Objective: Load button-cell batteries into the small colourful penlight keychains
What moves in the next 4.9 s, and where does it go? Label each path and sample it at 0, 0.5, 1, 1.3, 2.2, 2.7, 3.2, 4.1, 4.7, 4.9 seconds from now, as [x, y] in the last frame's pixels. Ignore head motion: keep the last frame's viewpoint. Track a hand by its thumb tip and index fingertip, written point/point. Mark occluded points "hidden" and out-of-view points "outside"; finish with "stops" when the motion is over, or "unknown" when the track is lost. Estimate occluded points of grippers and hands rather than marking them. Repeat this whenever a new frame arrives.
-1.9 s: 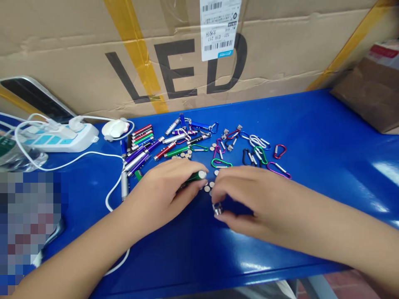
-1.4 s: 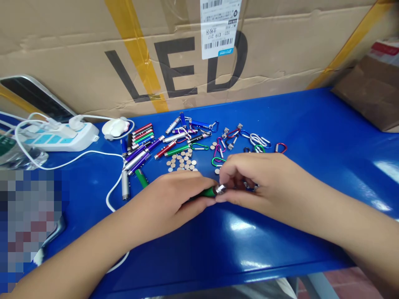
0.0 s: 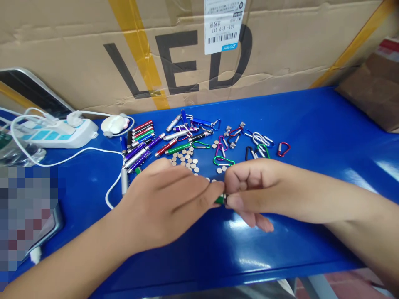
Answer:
green penlight: [219, 199] [210, 183] [192, 163] [196, 167] [197, 179] [205, 179] [203, 179] [167, 149] [154, 142] [154, 142]
silver end cap: [225, 199] [220, 182] [203, 160] [207, 164] [207, 175] [215, 177] [213, 177] [179, 143] hidden hidden
green carabiner: [224, 161] [224, 161] [222, 162] [221, 162] [218, 165] [215, 166] [212, 170] hidden hidden hidden
green penlight: [138, 171] [138, 171] [138, 171] [138, 171] [138, 171] [138, 171] [138, 171] [138, 171] [138, 171] [138, 185]
left hand: [208, 196]/[219, 188] [215, 189]/[220, 186] [200, 168]/[202, 163] [203, 171]/[205, 165] [208, 178]/[188, 197] [209, 178]/[203, 193] [207, 180]/[202, 195] [181, 149]/[180, 144] [142, 156]/[149, 158] [142, 183]/[150, 182]
right hand: [221, 195]/[230, 207] [223, 186]/[226, 195] [228, 167]/[230, 166] [229, 163]/[230, 166] [217, 182]/[224, 187] [218, 175]/[225, 178] [218, 179]/[222, 184] [225, 165]/[224, 170] [239, 170]/[242, 175] [246, 190]/[249, 190]

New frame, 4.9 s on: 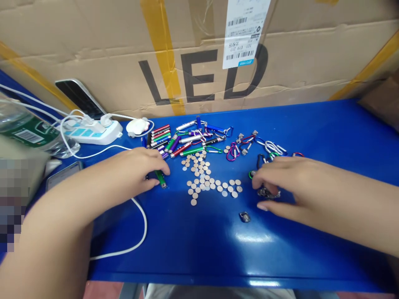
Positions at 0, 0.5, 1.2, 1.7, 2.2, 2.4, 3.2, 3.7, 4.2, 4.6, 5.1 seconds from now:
green penlight: [160, 178] [180, 167] [175, 169] [213, 188] [213, 188] [211, 183] [213, 187] [212, 186] [213, 188] stops
button-cell battery: hidden hidden [235, 185] [226, 191] [223, 190] [219, 186] hidden hidden hidden hidden hidden
button-cell battery: hidden hidden hidden hidden hidden hidden [231, 182] [221, 185] hidden hidden hidden
button-cell battery: hidden hidden hidden hidden hidden hidden hidden hidden [233, 182] [226, 193] [225, 192]
left hand: [160, 178]/[166, 179] [182, 172]/[181, 166] [179, 171]/[181, 167] [212, 189]/[219, 194] [213, 188]/[220, 191] [209, 186]/[218, 183] [212, 189]/[219, 189] [211, 187]/[219, 187] [211, 189]/[219, 189] stops
right hand: [257, 194]/[260, 195] [245, 190]/[245, 190] [239, 185]/[237, 188] [230, 191]/[223, 191] [233, 188]/[222, 181] [240, 182]/[235, 178] [236, 183]/[230, 182] [235, 184]/[231, 179] [235, 181]/[231, 182] [229, 197]/[223, 195] [228, 194]/[221, 193]

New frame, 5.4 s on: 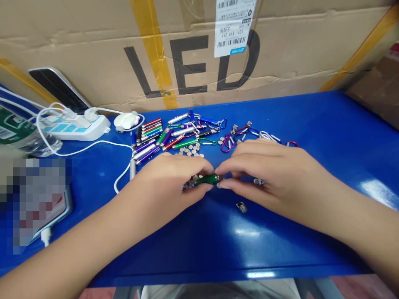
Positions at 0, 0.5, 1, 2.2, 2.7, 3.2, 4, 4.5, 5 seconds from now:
green penlight: [208, 179] [201, 169] [206, 174] [215, 174] [227, 167] [222, 173] [219, 171] [222, 178] [208, 164]
button-cell battery: [219, 179] [211, 166] [217, 171] hidden hidden hidden hidden hidden hidden
silver end cap: hidden hidden [256, 182] [227, 167] [230, 167] [232, 166] [234, 165] [227, 161] [222, 157]
left hand: [207, 181]/[214, 180] [202, 174]/[205, 167] [205, 178]/[212, 174] [213, 179]/[221, 179] [214, 173]/[220, 175] [218, 174]/[228, 171] [215, 174]/[223, 168] [219, 180]/[227, 175] [209, 166]/[213, 159]
right hand: [222, 181]/[215, 177] [259, 181]/[259, 185] [256, 180]/[259, 191] [231, 164]/[233, 170] [227, 157]/[237, 180] [229, 158]/[243, 179] [232, 154]/[237, 173] [221, 166]/[231, 179] [270, 152]/[282, 159]

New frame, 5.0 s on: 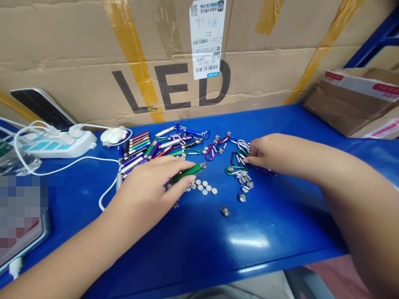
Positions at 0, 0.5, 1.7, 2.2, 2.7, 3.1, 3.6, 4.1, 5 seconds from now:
green penlight: [189, 172] [189, 172] [187, 182] [140, 138] [142, 145] stops
silver end cap: [203, 165] [197, 165] [198, 175] hidden hidden hidden hidden hidden hidden
green carabiner: [234, 170] [213, 181] [208, 167] [147, 138] [144, 136] hidden hidden hidden hidden
purple penlight: hidden hidden [134, 169] [134, 169] [142, 165] [157, 161] [187, 187] [183, 180] [185, 185]
button-cell battery: hidden hidden hidden [214, 191] [214, 191] [212, 188] [199, 187] [194, 180] hidden
button-cell battery: hidden hidden hidden hidden hidden hidden hidden [208, 189] [197, 183]
left hand: [192, 174]/[196, 168] [193, 169]/[191, 186] [204, 178]/[196, 198] [144, 140]/[146, 129] [142, 170]/[138, 170] [162, 166]/[160, 162] [186, 185]/[194, 185] [184, 179]/[189, 177] [185, 183]/[193, 179]
right hand: [247, 158]/[259, 164] [221, 187]/[229, 190] [211, 177]/[216, 173] [213, 176]/[211, 168] [218, 187]/[216, 184] [216, 187]/[216, 189] [205, 188]/[204, 189] [211, 185]/[209, 182] [204, 182]/[197, 176]

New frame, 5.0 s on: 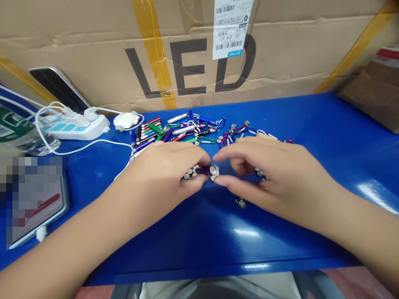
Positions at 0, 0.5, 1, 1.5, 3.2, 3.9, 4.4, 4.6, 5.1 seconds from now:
purple penlight: [204, 170] [203, 168] [203, 173] [203, 169] [206, 172] [216, 170] [216, 155] [214, 156] [214, 160]
button-cell battery: hidden [221, 179] [219, 175] [212, 168] [214, 168] hidden hidden hidden hidden
silver end cap: [241, 203] [241, 203] [241, 203] [241, 203] hidden [227, 161] [222, 152] [222, 151] [221, 158]
left hand: [201, 169]/[208, 167] [198, 168]/[203, 165] [202, 172]/[206, 170] [199, 170]/[203, 167] [206, 175]/[210, 171] [215, 176]/[219, 171] [208, 162]/[208, 163] [209, 160]/[209, 161] [211, 163]/[217, 162]
right hand: [223, 169]/[214, 163] [223, 176]/[223, 178] [223, 169]/[225, 177] [226, 168]/[221, 166] unknown

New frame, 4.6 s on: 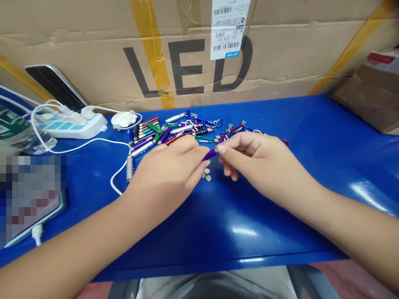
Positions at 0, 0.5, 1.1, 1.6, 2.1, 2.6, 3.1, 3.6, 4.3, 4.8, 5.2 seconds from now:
purple penlight: [210, 154] [209, 160] [214, 159] [209, 160] [214, 160] [204, 156] [187, 147] [199, 160] [203, 162] [153, 120] [157, 121]
silver end cap: [218, 149] [217, 157] [220, 158] [222, 158] [222, 158] [221, 154] [193, 138] [206, 154] [210, 159] hidden hidden
pink carabiner: hidden hidden [223, 139] [223, 139] [223, 139] [221, 144] [219, 155] [217, 171] [219, 153] hidden hidden
left hand: [206, 159]/[206, 159] [208, 161]/[213, 161] [203, 161]/[207, 156] [207, 160]/[217, 158] [208, 161]/[214, 159] [209, 158]/[213, 153] [207, 148]/[195, 160] [211, 160]/[191, 177] [216, 164]/[208, 181] [158, 123]/[155, 101] [145, 151]/[141, 152]
right hand: [215, 148]/[215, 158] [226, 157]/[218, 162] [219, 157]/[228, 173] [220, 162]/[230, 173] [218, 149]/[225, 179] [227, 145]/[221, 145] [218, 159]/[212, 162] [212, 175]/[220, 168] [221, 164]/[225, 164] [222, 163]/[215, 145] [221, 170]/[214, 158]

